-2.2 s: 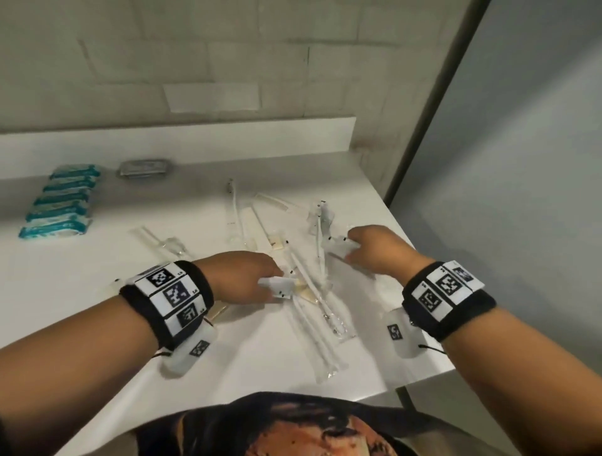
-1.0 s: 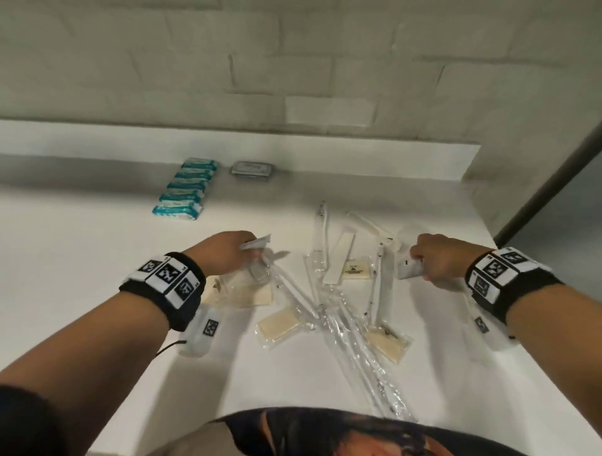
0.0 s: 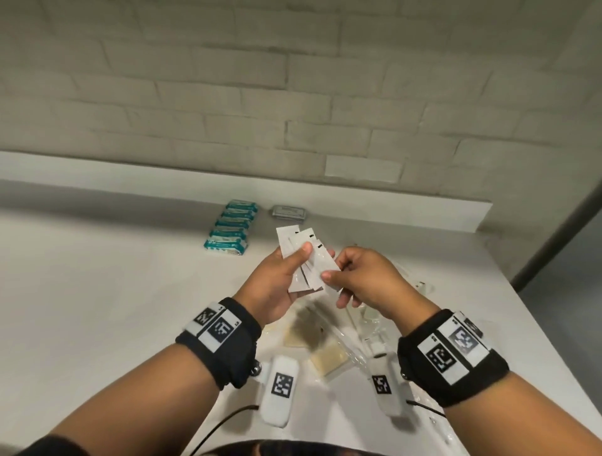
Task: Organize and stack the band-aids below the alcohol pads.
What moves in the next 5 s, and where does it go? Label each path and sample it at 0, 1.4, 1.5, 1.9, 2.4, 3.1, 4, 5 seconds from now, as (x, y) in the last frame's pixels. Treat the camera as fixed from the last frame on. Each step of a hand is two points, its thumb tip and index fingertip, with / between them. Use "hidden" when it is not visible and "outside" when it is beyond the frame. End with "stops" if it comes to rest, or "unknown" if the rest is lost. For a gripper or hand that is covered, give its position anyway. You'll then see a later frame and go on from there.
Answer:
stack of white band-aids: (307, 259) (297, 244) (295, 240) (305, 238) (290, 241) (292, 242) (301, 248) (283, 238)
left hand: (312, 248)/(325, 248) (304, 238)/(311, 235) (307, 246)/(309, 234) (312, 245)/(314, 234) (297, 252)/(299, 244) (295, 245)/(306, 244) (278, 226)/(299, 243) (294, 219)/(301, 224)
right hand: (322, 274)/(335, 272) (334, 241)/(313, 242) (341, 237)/(320, 235) (320, 242)/(320, 239) (339, 223)/(336, 220) (307, 246)/(305, 233) (317, 264)/(319, 249) (282, 260)/(328, 191)

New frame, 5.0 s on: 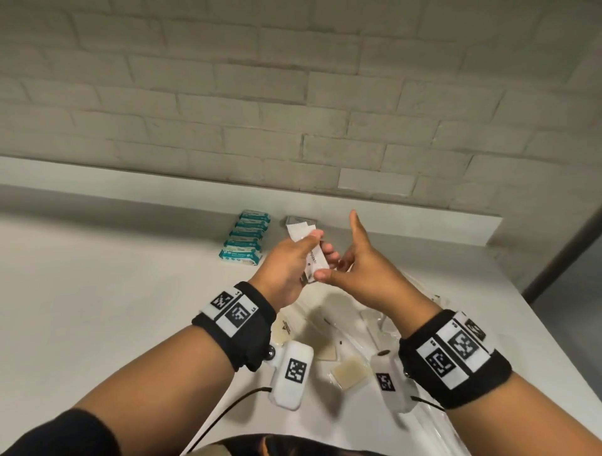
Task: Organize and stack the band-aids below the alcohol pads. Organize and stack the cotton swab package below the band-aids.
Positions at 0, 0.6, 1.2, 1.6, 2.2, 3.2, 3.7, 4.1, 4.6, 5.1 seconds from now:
stack of white band-aids: (309, 250) (314, 265) (310, 248) (319, 276) (313, 268) (299, 236) stops
bunch of cotton swab packets: (350, 372) (350, 372) (350, 372) (350, 372) (350, 372) (350, 372) (350, 372) (297, 332) (390, 301) (405, 326)
left hand: (320, 232)/(327, 237) (334, 250)/(343, 255) (322, 232)/(329, 235) (309, 275)/(312, 255) (311, 274)/(306, 266) (290, 248)/(288, 242) (295, 252)/(292, 241) (272, 338)/(285, 318) (297, 350)/(290, 333) (369, 390)/(362, 349)
right hand: (311, 272)/(354, 204) (305, 304)/(308, 207) (314, 257)/(315, 258) (317, 276)/(318, 274) (320, 276)/(320, 266) (304, 250)/(306, 245) (319, 258)/(319, 245) (320, 360)/(316, 333) (387, 307)/(387, 289) (409, 344)/(408, 312)

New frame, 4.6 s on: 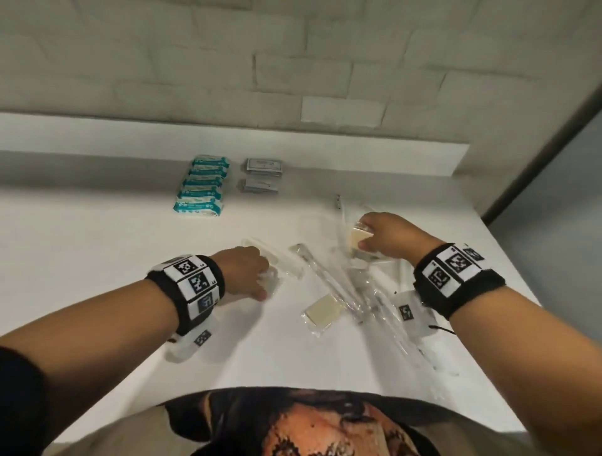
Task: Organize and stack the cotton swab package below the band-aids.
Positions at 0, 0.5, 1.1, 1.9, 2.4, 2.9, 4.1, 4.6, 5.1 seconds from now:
bunch of cotton swab packets: (359, 239) (363, 258) (409, 294) (343, 265) (278, 242) (242, 233) (176, 234) (196, 228) (170, 245)
left hand: (269, 297)/(260, 281) (342, 324)/(334, 288) (408, 341)/(403, 312) (345, 245)/(347, 261) (299, 251)/(304, 236) (239, 238)/(239, 223) (153, 215)/(178, 228) (186, 242)/(187, 219) (158, 235)/(170, 223)
right hand: (358, 245)/(357, 227) (379, 278)/(378, 247) (427, 290)/(428, 291) (385, 282)/(388, 258) (302, 229)/(299, 228) (257, 229)/(257, 232) (187, 218)/(193, 221) (194, 232)/(196, 221) (226, 228)/(225, 232)

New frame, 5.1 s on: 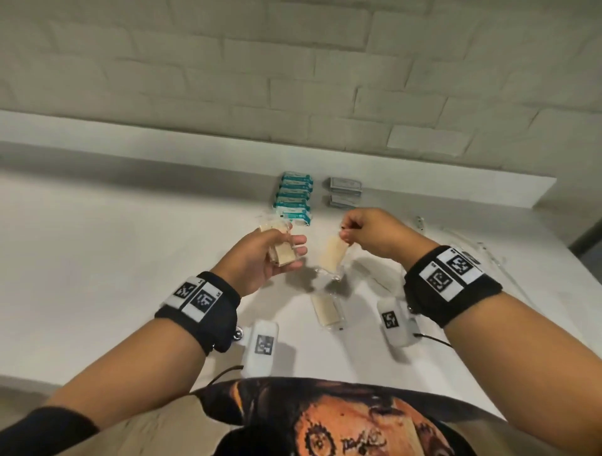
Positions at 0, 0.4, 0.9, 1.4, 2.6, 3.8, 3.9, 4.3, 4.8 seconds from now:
bunch of cotton swab packets: (281, 245) (276, 246) (276, 248) (288, 240) (283, 240) (271, 256) (277, 247) (304, 235) (345, 250)
left hand: (289, 233)/(296, 225) (284, 243)/(287, 236) (276, 219)/(294, 239) (299, 241)/(297, 226) (292, 240)/(304, 236) (267, 225)/(294, 240) (287, 253)/(302, 243) (301, 242)/(298, 234) (300, 254)/(304, 255)
right hand: (341, 234)/(344, 237) (321, 270)/(319, 270) (309, 231)/(313, 232) (308, 234)/(309, 234) (286, 236)/(293, 241) (321, 246)/(324, 246) (306, 233)/(308, 231) (314, 237)/(317, 238) (351, 228)/(351, 234)

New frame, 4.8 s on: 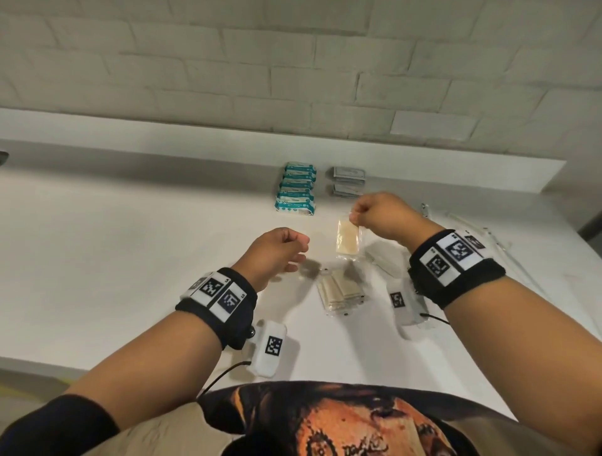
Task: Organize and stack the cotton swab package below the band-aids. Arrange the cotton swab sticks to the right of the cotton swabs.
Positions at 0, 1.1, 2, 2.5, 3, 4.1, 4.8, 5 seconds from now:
bunch of cotton swab packets: (348, 237) (338, 280) (333, 266) (338, 251) (349, 205) (349, 212) stops
bunch of long wrapped swab sticks: hidden hidden hidden hidden hidden hidden (480, 325) (493, 325)
white comb in clear wrapper: (381, 260) (381, 260) (381, 260) (381, 260) (381, 260) (381, 260) (386, 281) (392, 294)
left hand: (304, 241)/(308, 242) (325, 284)/(327, 285) (335, 278)/(332, 242) (332, 263)/(330, 244) (347, 211)/(347, 210) (343, 202)/(336, 212) (384, 287)/(373, 294) (377, 277)/(393, 269)
right hand: (354, 215)/(354, 221) (333, 286)/(341, 281) (332, 282)/(340, 261) (337, 266)/(346, 260) (351, 209)/(352, 209) (372, 196)/(377, 210) (453, 297)/(423, 268) (471, 290)/(452, 281)

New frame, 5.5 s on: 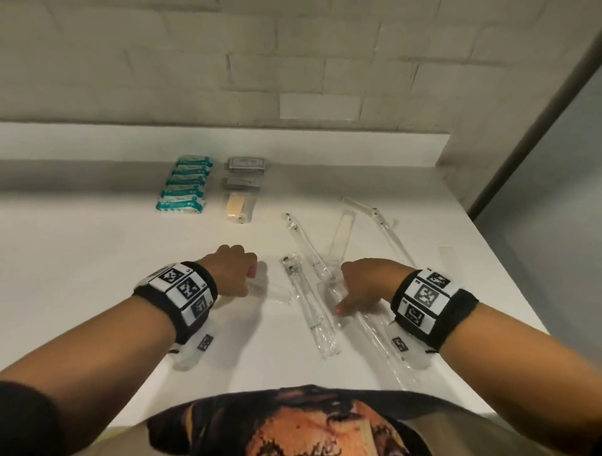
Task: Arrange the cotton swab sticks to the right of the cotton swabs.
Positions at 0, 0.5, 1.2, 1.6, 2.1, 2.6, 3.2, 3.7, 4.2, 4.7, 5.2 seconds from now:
bunch of long wrapped swab sticks: (367, 334) (382, 325) (410, 286) (393, 303) (393, 219) (374, 239) (351, 170) (354, 166) (340, 160) (344, 182) (347, 172)
long wrapped swab sticks: (310, 306) (317, 311) (326, 249) (326, 252) (336, 217) (348, 240) (323, 175) (315, 192) (325, 218) (304, 209) (296, 189)
white comb in clear wrapper: (265, 290) (287, 301) (287, 301) (287, 301) hidden hidden hidden hidden hidden hidden hidden
left hand: (246, 289)/(251, 277) (296, 276)/(309, 272) (287, 249)/(309, 237) (299, 246)/(299, 239) (308, 233)/(309, 233) (330, 261)/(336, 259) (330, 179)/(317, 173) (306, 201)/(311, 200) (318, 208)/(325, 202) (307, 196)/(299, 173) (314, 221)/(303, 203)
right hand: (335, 309)/(351, 289) (360, 297)/(366, 295) (393, 266)/(400, 258) (380, 287)/(380, 281) (389, 212)/(391, 194) (370, 236)/(364, 208) (358, 179)/(356, 169) (343, 199)/(325, 197) (344, 148)/(338, 147) (357, 174)/(352, 179) (342, 189)/(339, 186)

